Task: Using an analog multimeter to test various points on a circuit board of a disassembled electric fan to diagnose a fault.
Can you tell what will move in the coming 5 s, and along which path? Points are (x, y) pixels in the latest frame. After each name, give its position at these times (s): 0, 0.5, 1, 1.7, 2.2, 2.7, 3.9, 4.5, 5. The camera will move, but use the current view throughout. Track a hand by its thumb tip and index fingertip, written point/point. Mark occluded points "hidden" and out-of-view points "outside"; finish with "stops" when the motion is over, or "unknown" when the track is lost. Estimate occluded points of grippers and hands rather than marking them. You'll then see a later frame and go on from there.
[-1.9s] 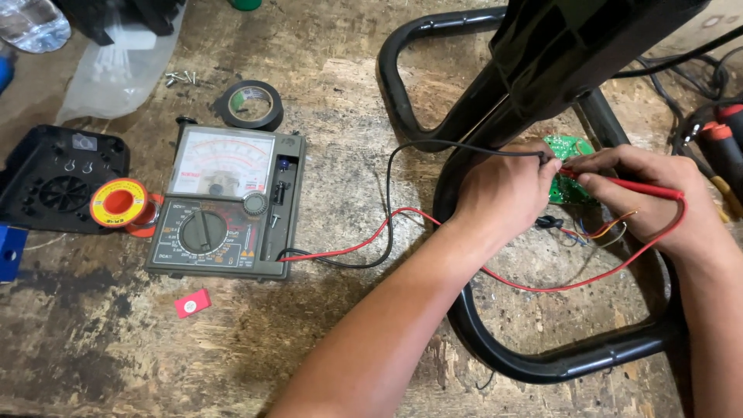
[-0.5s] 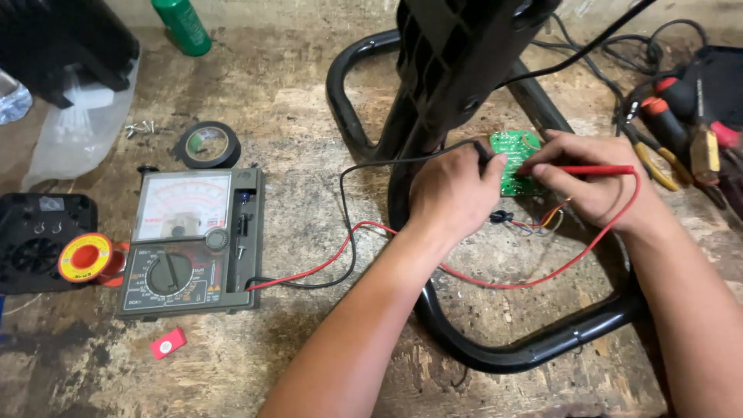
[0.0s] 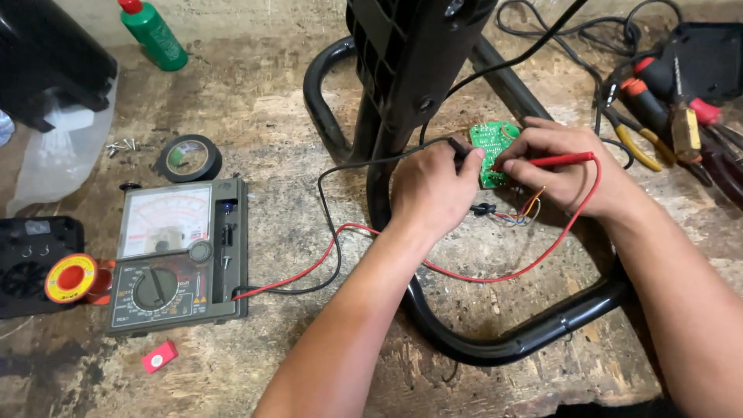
red multimeter probe: (548, 161) (548, 160) (541, 158) (544, 157) (556, 135) (530, 149) (532, 148) (540, 158) (540, 162)
black multimeter probe: (461, 149) (461, 151) (461, 152) (457, 152) (456, 140) (455, 140) (446, 134) (446, 143) (451, 148)
left hand: (481, 148)/(458, 171) (481, 154)/(468, 158) (481, 158)/(466, 164) (476, 155)/(465, 162) (467, 133)/(473, 122) (467, 133)/(473, 123) (459, 128)/(458, 106) (466, 140)/(455, 162) (468, 146)/(450, 169)
right hand: (504, 166)/(509, 170) (502, 168)/(508, 172) (498, 169)/(503, 171) (500, 165)/(498, 166) (525, 125)/(515, 111) (501, 170)/(495, 128) (502, 161)/(495, 137) (504, 165)/(499, 152) (504, 171)/(500, 168)

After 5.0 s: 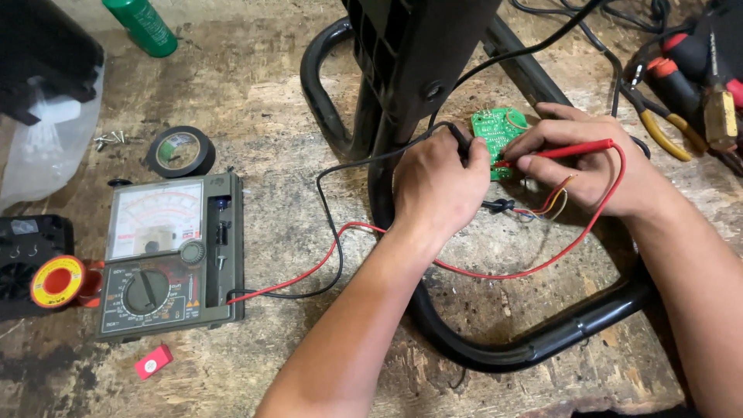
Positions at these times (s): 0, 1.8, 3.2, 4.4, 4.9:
red multimeter probe: (560, 153) (551, 151) (541, 150) (550, 153) (560, 146)
right hand: (519, 164)/(514, 160) (522, 161)/(505, 150) (530, 153)/(516, 152) (523, 164)/(510, 160) (525, 159)/(509, 155)

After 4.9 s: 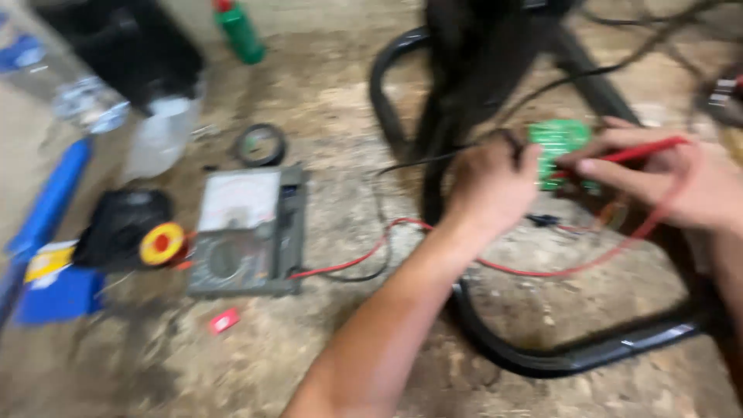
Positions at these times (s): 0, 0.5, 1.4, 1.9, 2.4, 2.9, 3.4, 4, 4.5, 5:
red multimeter probe: (621, 156) (626, 157) (608, 159) (623, 155) (627, 153) (624, 153) (686, 126) (649, 139) (663, 119) (690, 110)
green circuit board: (560, 152) (560, 152) (560, 152) (560, 152) (560, 152) (560, 152) (560, 152) (571, 154) (600, 116) (608, 115)
left hand: (536, 144)/(523, 159) (542, 147)/(516, 167) (539, 150)/(520, 166) (538, 145)/(520, 162) (538, 142)/(522, 157) (541, 147)/(527, 157) (543, 143)/(533, 152) (540, 143)/(539, 130) (526, 132)/(528, 120) (525, 135)/(529, 124)
right hand: (581, 168)/(565, 162) (582, 171)/(567, 166) (581, 169)/(565, 163) (583, 165)/(569, 164) (582, 163)/(568, 164) (579, 166)/(567, 164) (637, 120)/(628, 127) (598, 143)/(586, 127) (627, 118)/(617, 107) (659, 91)/(646, 90)

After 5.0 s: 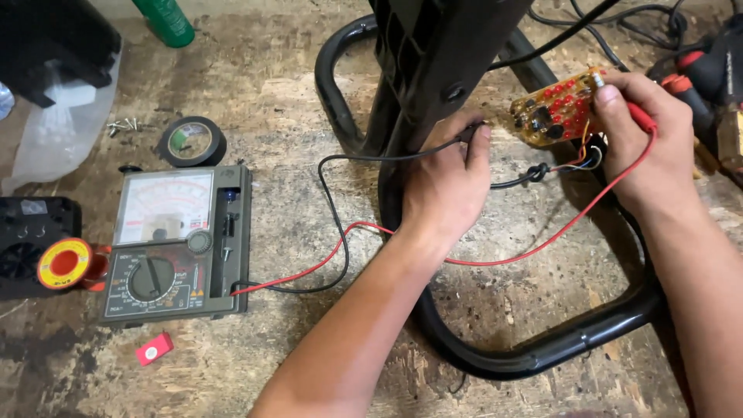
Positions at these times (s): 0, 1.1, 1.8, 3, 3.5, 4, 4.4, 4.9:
red multimeter probe: (630, 108) (595, 150) (584, 168) (582, 166) (581, 165) (578, 161) (579, 158) (582, 163)
black multimeter probe: (469, 132) (477, 135) (481, 142) stops
green circuit board: (556, 111) (525, 162) stops
left hand: (481, 130)/(484, 119) (505, 136)/(488, 150) (507, 144)/(489, 164) (505, 142)/(485, 163) (506, 144)/(488, 159) (506, 147)/(492, 168) (505, 146)/(490, 162) (503, 144)/(478, 163)
right hand: (604, 89)/(591, 88) (563, 144)/(543, 119) (539, 170)/(543, 179) (540, 169)/(535, 177) (536, 170)/(535, 180) (532, 171)/(532, 174) (537, 166)/(534, 175) (540, 166)/(538, 177)

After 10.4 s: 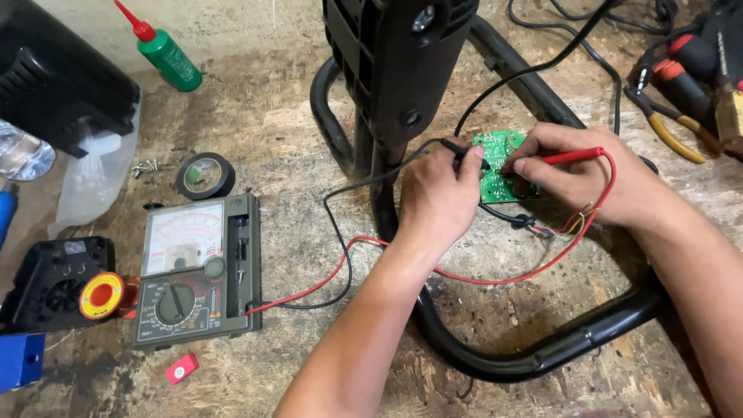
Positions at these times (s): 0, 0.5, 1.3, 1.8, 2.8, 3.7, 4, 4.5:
right hand: (518, 166)/(517, 173) (518, 169)/(515, 174) (519, 165)/(517, 171) (519, 166)/(517, 171) (512, 167)/(508, 166) (502, 166)/(504, 169) (502, 166)/(499, 169) (502, 167)/(496, 168)

